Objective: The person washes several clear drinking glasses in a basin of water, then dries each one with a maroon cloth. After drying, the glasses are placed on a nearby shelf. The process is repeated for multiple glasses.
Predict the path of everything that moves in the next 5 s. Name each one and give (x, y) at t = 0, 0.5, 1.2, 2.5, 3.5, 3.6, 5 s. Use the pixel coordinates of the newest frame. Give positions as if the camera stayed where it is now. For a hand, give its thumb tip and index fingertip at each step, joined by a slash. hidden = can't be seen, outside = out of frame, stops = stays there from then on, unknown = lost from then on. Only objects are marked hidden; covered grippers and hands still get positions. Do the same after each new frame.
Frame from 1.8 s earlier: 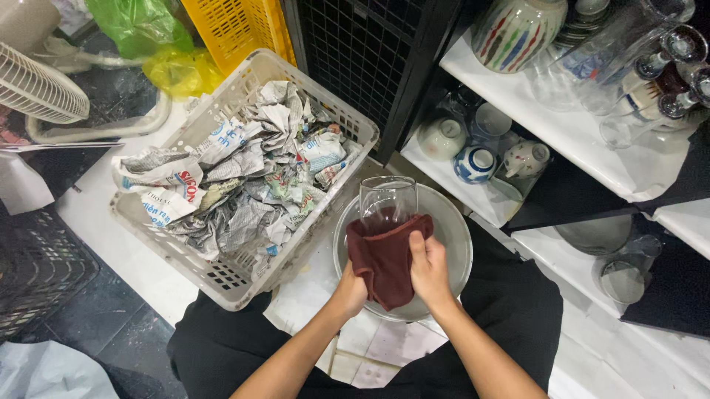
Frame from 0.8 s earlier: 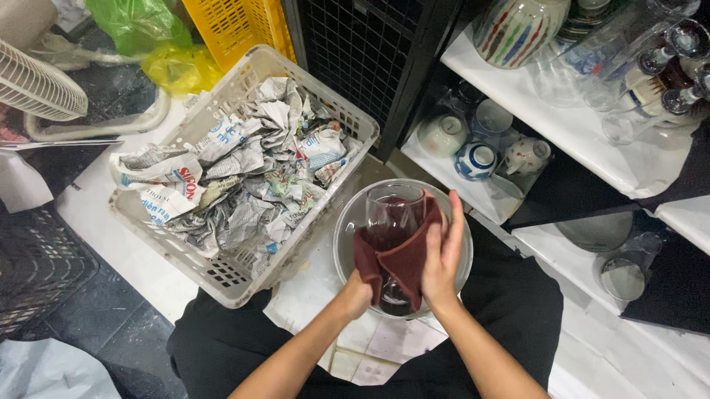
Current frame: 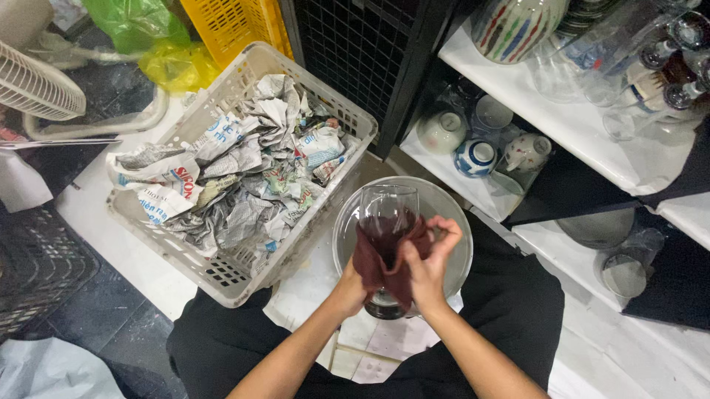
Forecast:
tall clear drinking glass: (388, 244) (351, 221) (355, 228) (313, 226) (315, 234) (315, 233) (335, 246)
maroon cloth: (390, 257) (359, 249) (362, 258) (334, 236) (308, 223) (308, 221) (301, 213)
left hand: (375, 255)/(378, 240) (342, 238)/(365, 226) (342, 242)/(371, 232) (331, 244)/(331, 231) (257, 241)/(283, 200) (253, 238)/(283, 198) (263, 229)/(295, 183)
right hand: (403, 246)/(436, 225) (359, 283)/(383, 241) (359, 291)/(376, 268) (340, 285)/(367, 236) (359, 278)/(351, 260) (355, 284)/(359, 252) (393, 258)/(354, 291)

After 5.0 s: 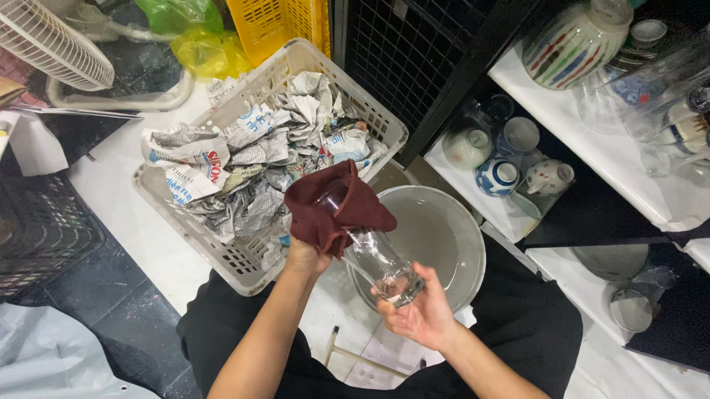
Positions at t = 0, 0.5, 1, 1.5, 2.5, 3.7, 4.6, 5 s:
tall clear drinking glass: (364, 244) (385, 237) (406, 259) (409, 250) (376, 237) (466, 294) (463, 280) (466, 289)
maroon cloth: (335, 207) (344, 206) (355, 255) (359, 249) (319, 219) (418, 298) (428, 302) (450, 310)
left hand: (300, 219)/(330, 176) (339, 214)/(335, 196) (365, 292)/(383, 263) (361, 260)/(359, 235) (312, 214)/(316, 216) (427, 315)/(451, 286) (452, 311)/(476, 275) (480, 300)/(498, 272)
right hand: (418, 262)/(375, 291) (405, 285)/(423, 240) (447, 291)/(442, 255) (435, 291)/(455, 229) (405, 270)/(410, 229) (502, 309)/(513, 244) (510, 263)/(490, 215) (519, 261)/(489, 220)

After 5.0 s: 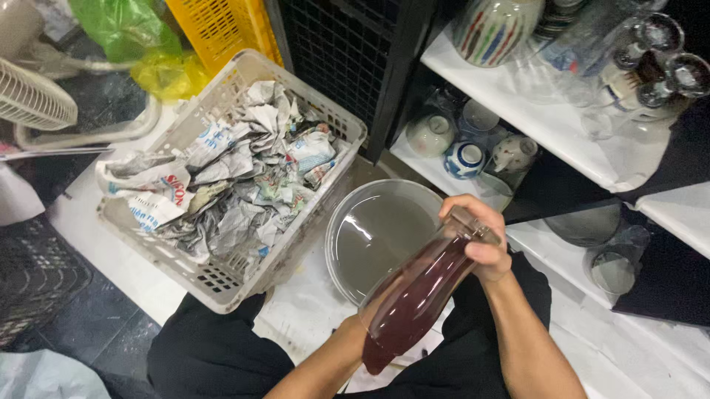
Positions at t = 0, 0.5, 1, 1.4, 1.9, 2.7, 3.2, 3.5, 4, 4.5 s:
tall clear drinking glass: (427, 283) (435, 257) (426, 283) (408, 287) (394, 285) (390, 284) (382, 289) stops
maroon cloth: (413, 305) (397, 281) (393, 308) (387, 303) (379, 303) (382, 293) (380, 297) (378, 298) (382, 300) (377, 298)
left hand: (442, 291)/(455, 261) (435, 282)/(457, 261) (421, 315)/(442, 269) (410, 294)/(428, 263) (412, 299)/(430, 267) (403, 301)/(421, 274) (410, 297)/(429, 273) (409, 300)/(426, 278) (406, 304)/(423, 278) (407, 307)/(424, 279)
right hand: (471, 248)/(444, 211) (494, 239)/(469, 197) (487, 257)/(459, 207) (467, 275)/(433, 216) (440, 249)/(422, 225) (431, 258)/(417, 233) (420, 237)/(403, 233) (418, 236)/(406, 235) (440, 282)/(420, 253) (419, 266)/(409, 241)

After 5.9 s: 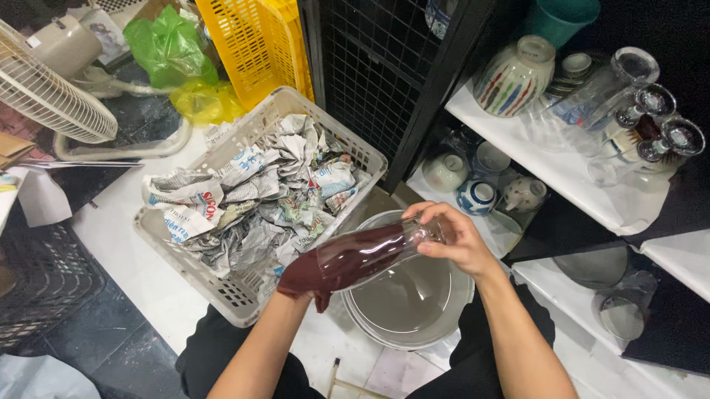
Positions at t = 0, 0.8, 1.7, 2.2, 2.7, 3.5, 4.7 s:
tall clear drinking glass: (375, 250) (402, 228) (352, 229) (396, 203) (407, 212) (445, 287) outside
maroon cloth: (338, 263) (312, 252) (318, 241) (355, 262) (348, 268) (394, 278) (674, 306)
left hand: (341, 266)/(390, 238) (318, 244)/(343, 243) (328, 223)/(326, 204) (390, 240)/(375, 212) (387, 273)/(391, 253) (408, 274)/(420, 242) (588, 270)/(610, 270)
right hand: (420, 250)/(421, 225) (439, 226)/(445, 204) (354, 273)/(373, 225) (389, 246)/(390, 214) (391, 263)/(413, 209) (458, 325)/(478, 262) outside

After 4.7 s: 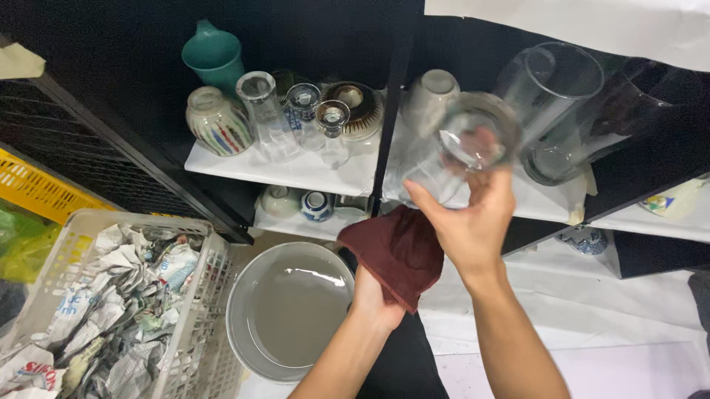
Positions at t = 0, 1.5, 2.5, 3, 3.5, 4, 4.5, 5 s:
tall clear drinking glass: (457, 155) (437, 106) (437, 106) (437, 106) (437, 106) (437, 106) (437, 106) hidden
maroon cloth: (397, 250) (365, 269) (170, 334) (165, 328) (180, 342) stops
small clear glass: hidden (464, 146) (464, 146) (464, 146) (464, 146) (464, 146) (474, 153) (313, 281)
left hand: (380, 234)/(403, 221) (337, 252)/(363, 243) (164, 355)/(133, 317) (202, 368)/(190, 340) (314, 280)/(313, 262) (436, 229)/(433, 204) (414, 254)/(415, 235) (291, 301)/(290, 289)
right hand: (410, 182)/(475, 131) (415, 162)/(431, 165) (187, 394)/(163, 330) (219, 376)/(214, 333) (335, 256)/(338, 232) (449, 168)/(477, 147) (464, 162)/(482, 154) (313, 300)/(308, 273)

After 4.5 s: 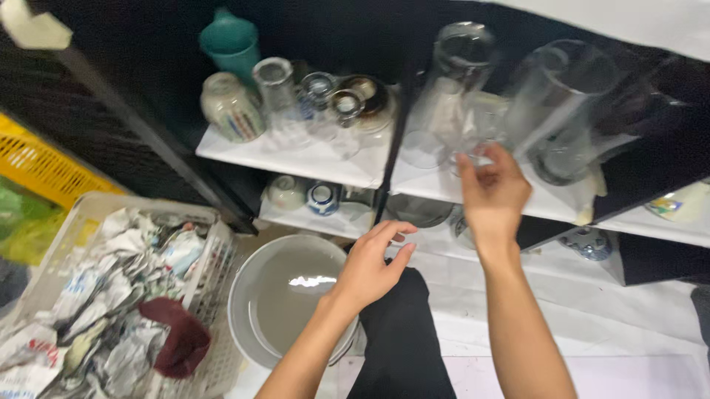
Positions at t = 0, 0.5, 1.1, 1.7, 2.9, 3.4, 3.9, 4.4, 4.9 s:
small clear glass: (472, 150) (310, 276) (300, 304) (303, 299) (304, 298) (306, 297) (296, 290) (286, 287) (278, 302)
left hand: (411, 248)/(412, 229) (288, 297)/(287, 285) (293, 295)/(288, 290) (296, 289)/(295, 296) (287, 298)/(284, 296) (310, 305)/(299, 305) (289, 293)/(283, 290) (285, 297)/(272, 291) (275, 308)/(287, 306)
right hand: (462, 158)/(480, 150) (309, 295)/(305, 267) (293, 311)/(300, 298) (293, 313)/(295, 286) (295, 289)/(302, 289) (300, 283)/(312, 271) (296, 269)/(297, 263) (292, 269)/(290, 275) (273, 288)/(267, 290)

